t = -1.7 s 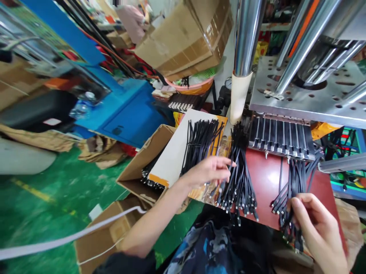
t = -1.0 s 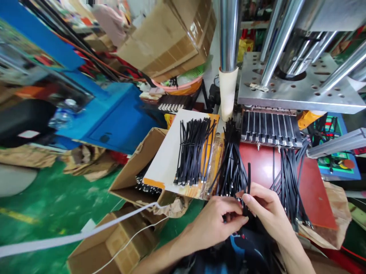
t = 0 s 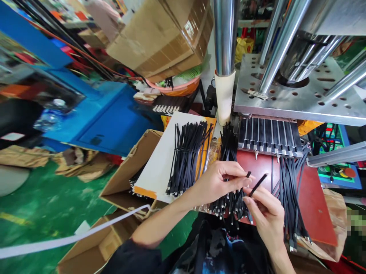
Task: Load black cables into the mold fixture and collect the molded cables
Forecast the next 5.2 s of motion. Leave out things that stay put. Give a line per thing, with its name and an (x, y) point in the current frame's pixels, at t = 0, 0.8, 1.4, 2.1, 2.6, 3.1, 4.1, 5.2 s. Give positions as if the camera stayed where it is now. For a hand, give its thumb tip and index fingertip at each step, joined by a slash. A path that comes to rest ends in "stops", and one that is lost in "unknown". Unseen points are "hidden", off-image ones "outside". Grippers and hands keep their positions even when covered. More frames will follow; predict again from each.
first pair of flat black cables: (249, 196) (252, 136) (251, 134) (249, 132) stops
second pair of flat black cables: hidden hidden hidden hidden hidden hidden (266, 201) (255, 172)
left hand: (253, 182)/(253, 188) (243, 119)/(246, 117) (243, 153)/(250, 145) (252, 131)/(250, 122) (230, 149)/(226, 153) (240, 181)/(233, 182) (267, 204)/(264, 187) (256, 130)/(254, 133)
right hand: (245, 197)/(242, 199) (252, 129)/(259, 140) (246, 120)/(253, 127) (258, 123)/(252, 117) (279, 164)/(282, 162) unknown

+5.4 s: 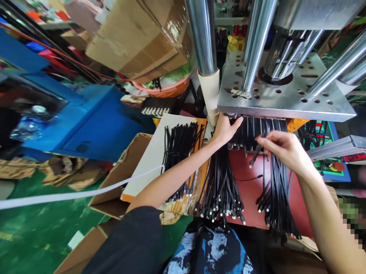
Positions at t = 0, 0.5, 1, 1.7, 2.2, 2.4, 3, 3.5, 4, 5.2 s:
second pair of flat black cables: (253, 143) (251, 135) hidden hidden (247, 130) stops
third pair of flat black cables: hidden hidden hidden hidden (232, 175) (251, 192) (254, 202) (265, 216) (268, 203) (265, 166)
left hand: (240, 120)/(239, 116) (242, 153)/(249, 146) (252, 161)/(254, 142) (251, 125)/(250, 125) (235, 191)/(230, 196) (249, 232)/(244, 230) (263, 209)/(262, 221) (261, 242)/(253, 254) (269, 210)/(266, 199) (263, 127)/(256, 133)
right hand: (256, 142)/(264, 152) (247, 123)/(250, 126) (263, 137)/(253, 133) (262, 119)/(259, 114) (275, 191)/(278, 197) (277, 192)/(279, 198) (261, 221)/(264, 233) (256, 227)/(255, 233) (260, 210)/(261, 222) unknown

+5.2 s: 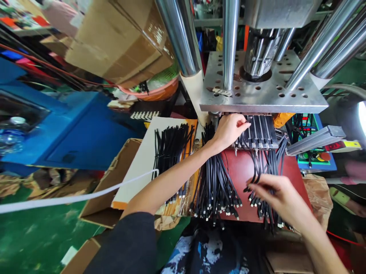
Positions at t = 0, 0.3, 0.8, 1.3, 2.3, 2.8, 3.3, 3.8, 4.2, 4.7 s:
third pair of flat black cables: (253, 161) (253, 130) (255, 129) (253, 129) (249, 128) stops
fourth pair of flat black cables: hidden hidden hidden hidden hidden (235, 167) (249, 199) (255, 194) (256, 195) (249, 183)
left hand: (250, 124)/(243, 131) (245, 127)/(246, 119) (249, 150)/(252, 143) (257, 158)/(257, 141) (230, 170)/(225, 170) (235, 173)/(233, 178) (254, 201)/(246, 203) (256, 191)/(257, 183) (264, 184)/(266, 188) (265, 155)/(261, 158)

